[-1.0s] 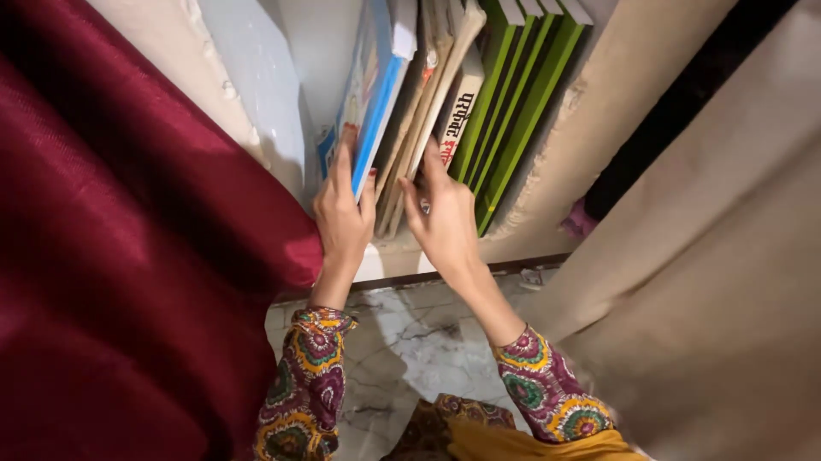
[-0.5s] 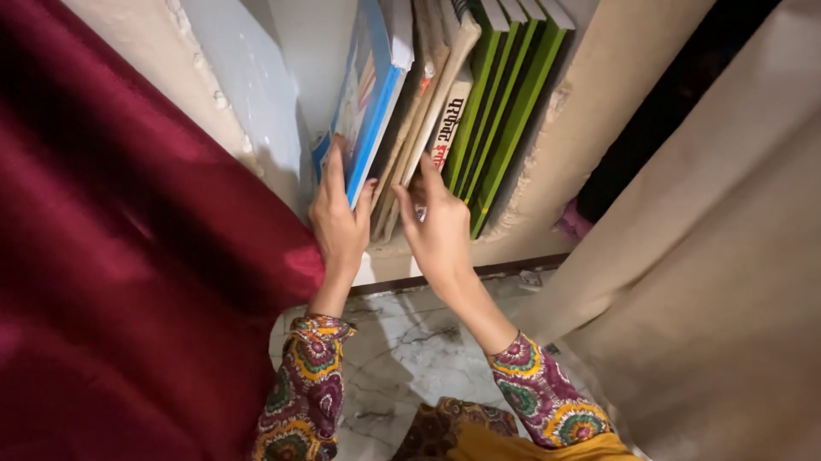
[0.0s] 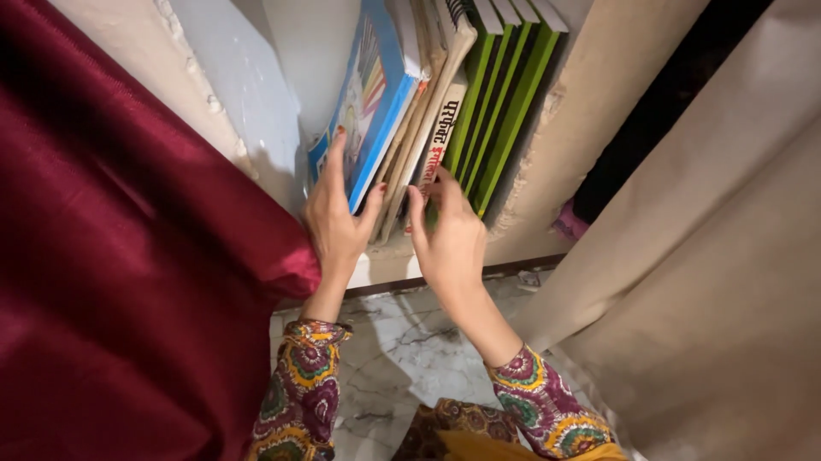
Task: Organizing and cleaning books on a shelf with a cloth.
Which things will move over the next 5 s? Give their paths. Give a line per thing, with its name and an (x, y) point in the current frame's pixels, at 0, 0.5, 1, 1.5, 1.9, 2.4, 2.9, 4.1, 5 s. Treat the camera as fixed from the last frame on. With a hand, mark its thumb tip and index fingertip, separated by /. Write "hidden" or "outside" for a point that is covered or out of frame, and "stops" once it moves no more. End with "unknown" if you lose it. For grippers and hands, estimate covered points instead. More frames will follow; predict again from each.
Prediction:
bunch of blue, tan and white books: (403, 118) (400, 124) (395, 123) (388, 124) (370, 121) (399, 122) (377, 124) (373, 124) (394, 121)
left hand: (377, 182)/(339, 135) (371, 183)/(335, 140) (353, 195)/(335, 158) (349, 192)/(328, 162) (343, 194)/(324, 180) (365, 194)/(344, 168) (355, 198)/(339, 178) (336, 193)/(313, 166) (360, 200)/(314, 168)
right hand: (414, 192)/(439, 166) (418, 199)/(438, 171) (402, 203)/(443, 162) (395, 206)/(407, 172) (389, 212)/(410, 177) (396, 213)/(418, 184) (395, 215)/(428, 176) (382, 209)/(399, 182) (433, 196)/(436, 188)

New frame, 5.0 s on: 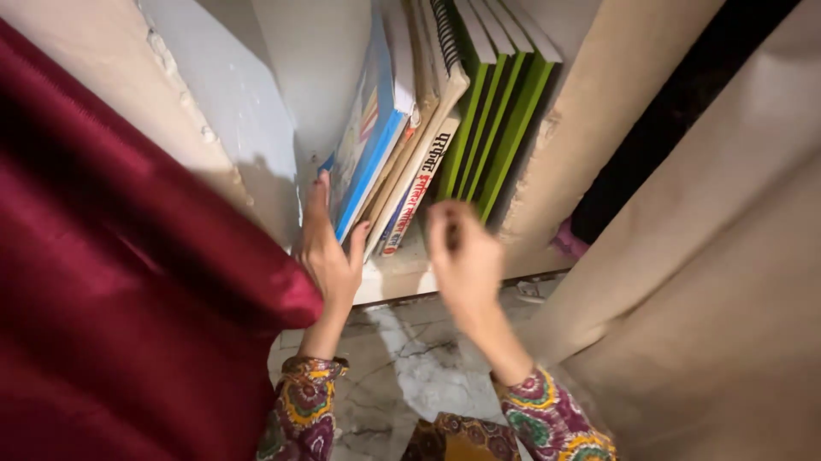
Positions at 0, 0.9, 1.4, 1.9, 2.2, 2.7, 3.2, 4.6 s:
bunch of blue, tan and white books: (398, 138) (413, 118) (411, 103) (411, 90) (408, 92) (402, 86) (402, 85) (400, 144)
left hand: (363, 216)/(318, 185) (444, 170)/(455, 134) (442, 162)/(448, 122) (443, 143)/(467, 89) (437, 145)/(471, 93) (447, 160)/(454, 113) (443, 156)/(458, 105) (414, 404)/(423, 384)
right hand: (436, 213)/(439, 205) (451, 164)/(491, 99) (447, 162)/(489, 94) (447, 142)/(491, 71) (443, 150)/(490, 73) (432, 174)/(471, 101) (439, 150)/(482, 75) (451, 379)/(451, 376)

